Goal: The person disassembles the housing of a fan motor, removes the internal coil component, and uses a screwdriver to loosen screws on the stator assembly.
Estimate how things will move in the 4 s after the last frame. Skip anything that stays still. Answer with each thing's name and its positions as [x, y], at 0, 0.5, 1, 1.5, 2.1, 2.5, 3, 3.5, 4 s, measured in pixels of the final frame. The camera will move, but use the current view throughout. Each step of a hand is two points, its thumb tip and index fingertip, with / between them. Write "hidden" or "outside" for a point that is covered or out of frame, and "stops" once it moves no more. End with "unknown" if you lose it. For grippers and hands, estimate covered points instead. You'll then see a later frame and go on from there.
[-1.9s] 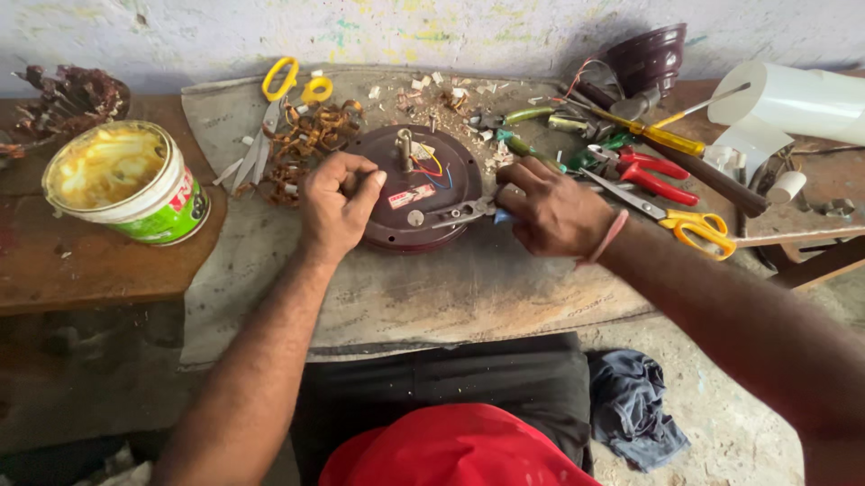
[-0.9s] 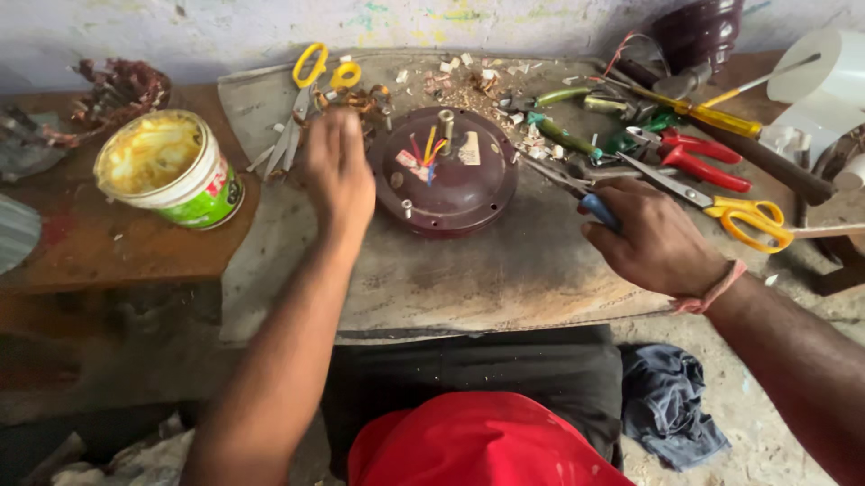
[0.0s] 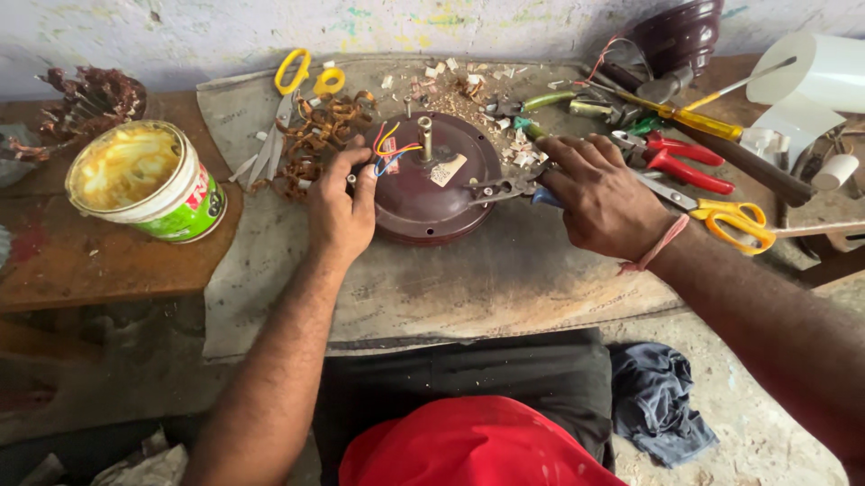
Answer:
blue-handled long-nose pliers: [524, 188] [521, 190] [524, 170] [518, 191] [517, 195] [526, 189] [521, 147] [536, 175] [565, 160]
left hand: [371, 168]/[366, 151] [371, 168]/[366, 151] [414, 212]/[395, 205] [371, 154]/[367, 144] [361, 165]/[364, 156] [383, 202]/[382, 163] [371, 166]/[335, 124] [380, 181]/[377, 158] [426, 210]/[384, 141]
right hand: [574, 205]/[544, 174] [568, 205]/[540, 179] [558, 203]/[572, 192] [552, 203]/[537, 180] [539, 217]/[538, 197] [556, 212]/[550, 185] [541, 170]/[545, 142] [513, 217]/[507, 202] [599, 173]/[581, 145]

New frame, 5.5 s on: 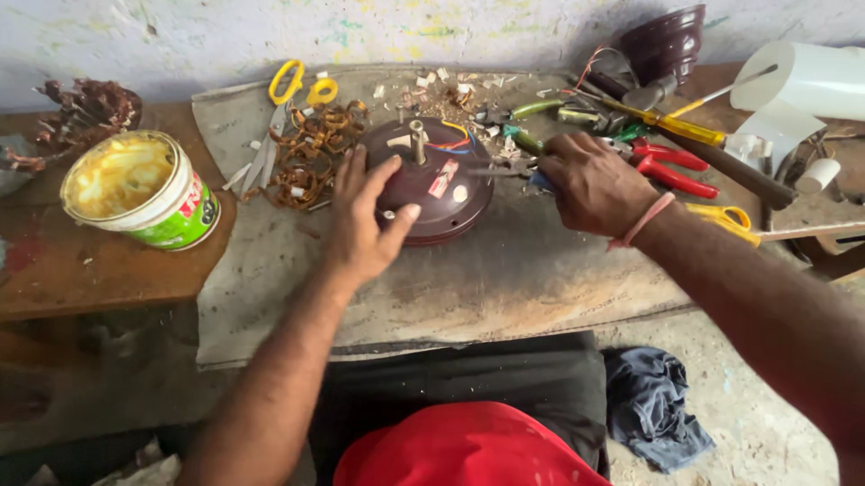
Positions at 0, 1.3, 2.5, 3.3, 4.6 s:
round maroon fan motor housing: [422, 180] [414, 188] [425, 185] [434, 190] [432, 197]
blue-handled long-nose pliers: [527, 173] [505, 141] [526, 185] [535, 173] [522, 174]
left hand: [414, 210]/[394, 158] [443, 250]/[390, 197] [391, 188]/[355, 158] [398, 182]/[383, 155] [403, 203]/[411, 183]
right hand: [557, 186]/[541, 166] [534, 161]/[532, 155] [567, 202]/[538, 177] [562, 199]/[564, 181] [540, 207]/[553, 194]

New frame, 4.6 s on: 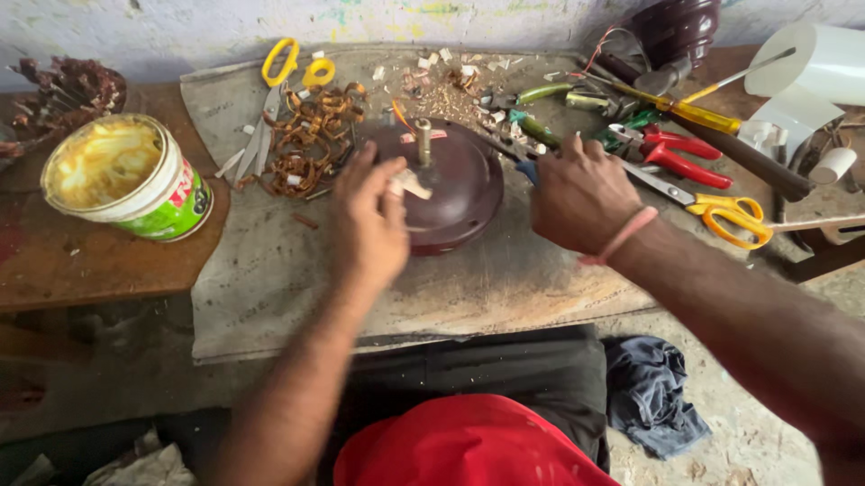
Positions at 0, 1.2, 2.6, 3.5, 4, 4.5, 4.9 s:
round maroon fan motor housing: [428, 185] [425, 179] [413, 177] [412, 182] [405, 182] [433, 172] [440, 168]
blue-handled long-nose pliers: [522, 161] [510, 147] [511, 173] [510, 183] [513, 169] [513, 131] [534, 119]
left hand: [398, 192]/[407, 170] [432, 224]/[426, 183] [376, 152]/[311, 91] [361, 148]/[375, 116] [344, 166]/[319, 135] [448, 202]/[408, 158] [392, 208]/[342, 159]
right hand: [540, 195]/[554, 182] [533, 190]/[549, 179] [543, 193]/[529, 167] [543, 203]/[533, 178] [545, 199]/[547, 181] [527, 166]/[538, 150] [535, 147]/[537, 129]

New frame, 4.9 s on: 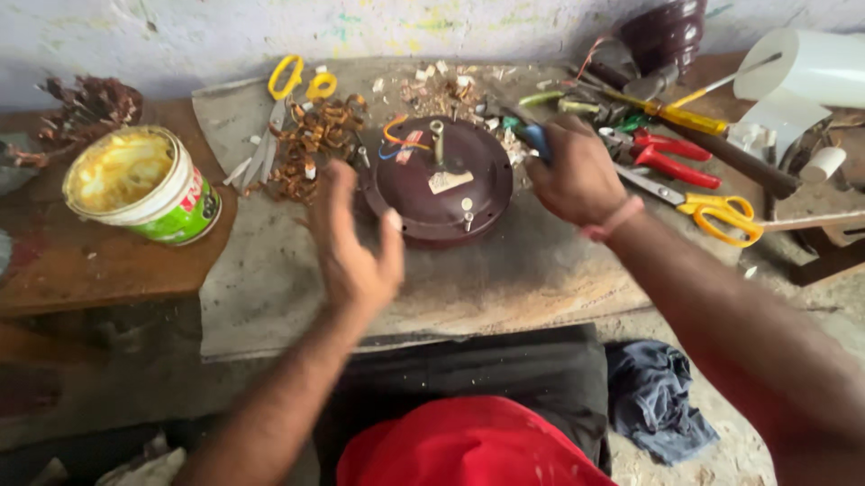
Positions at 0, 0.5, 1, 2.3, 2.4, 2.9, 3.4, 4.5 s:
round maroon fan motor housing: [437, 180] [437, 175] [443, 175] [436, 179] [435, 180] [428, 181] [420, 175] [419, 174]
blue-handled long-nose pliers: [530, 131] [519, 130] [557, 190] [527, 190] [526, 189] [527, 180] [526, 177] [496, 171]
left hand: [392, 219]/[343, 173] [426, 195]/[365, 156] [467, 239]/[405, 179] [393, 177]/[376, 149] [393, 176]/[376, 148] [406, 182]/[400, 154] [443, 212]/[424, 172] [377, 157]/[386, 139]
right hand: [531, 158]/[533, 141] [508, 172]/[507, 173] [547, 231]/[538, 210] [570, 207]/[544, 181] [570, 206]/[545, 180] [556, 212]/[554, 174] [549, 205]/[558, 184] [526, 183]/[513, 166]

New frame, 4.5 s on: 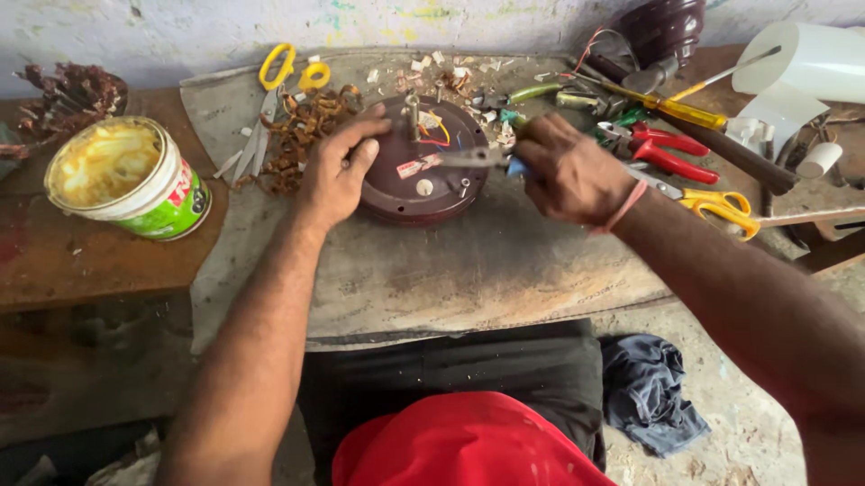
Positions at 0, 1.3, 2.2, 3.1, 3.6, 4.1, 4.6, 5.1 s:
round maroon fan motor housing: [418, 161] [425, 155] [416, 150] [438, 149] [431, 143] [429, 149] [445, 144] [441, 148]
blue-handled long-nose pliers: [497, 159] [526, 150] [497, 189] [495, 190] [499, 191] [522, 168] [546, 184] [563, 155]
left hand: [374, 142]/[385, 123] [451, 204]/[449, 157] [368, 131]/[359, 89] [379, 111]/[388, 83] [378, 123]/[386, 101] [409, 176]/[384, 149] [392, 119]/[390, 101] [386, 125]/[389, 98]
right hand: [528, 172]/[515, 154] [548, 184]/[555, 168] [529, 215]/[535, 202] [511, 217]/[519, 192] [510, 228]/[528, 200] [530, 205]/[555, 187] [555, 223]/[555, 196] [597, 187]/[576, 148]

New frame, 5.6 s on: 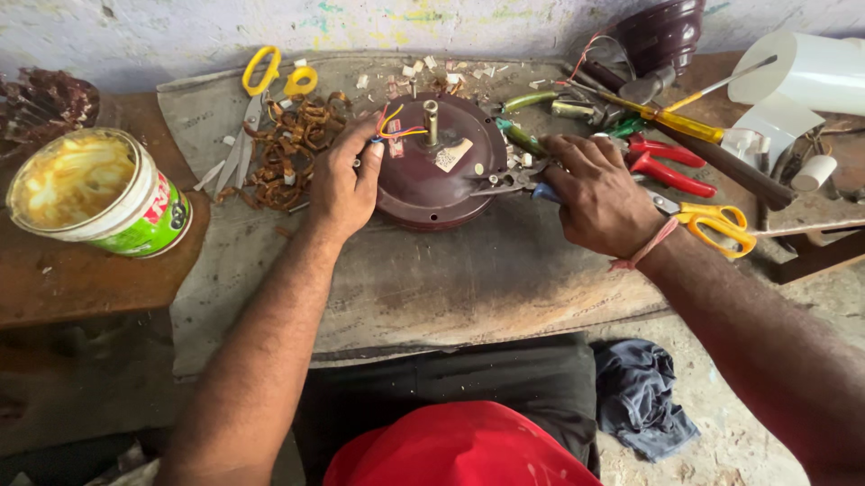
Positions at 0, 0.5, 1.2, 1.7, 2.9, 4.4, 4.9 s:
round maroon fan motor housing: [435, 161] [434, 160] [417, 175] [414, 178] [403, 165] [408, 173] [412, 176]
blue-handled long-nose pliers: [527, 182] [525, 178] [513, 194] [515, 157] [507, 174] [502, 167] [511, 199]
left hand: [377, 142]/[380, 116] [375, 144]/[377, 118] [366, 157]/[339, 172] [422, 210]/[404, 221] [356, 188]/[341, 189] [340, 166]/[324, 168] [344, 164]/[331, 165]
right hand: [571, 200]/[544, 172] [571, 199]/[546, 172] [533, 228]/[547, 212] [528, 189]/[550, 179] [521, 201]/[530, 186] [521, 191]/[522, 164] [554, 209]/[534, 189]

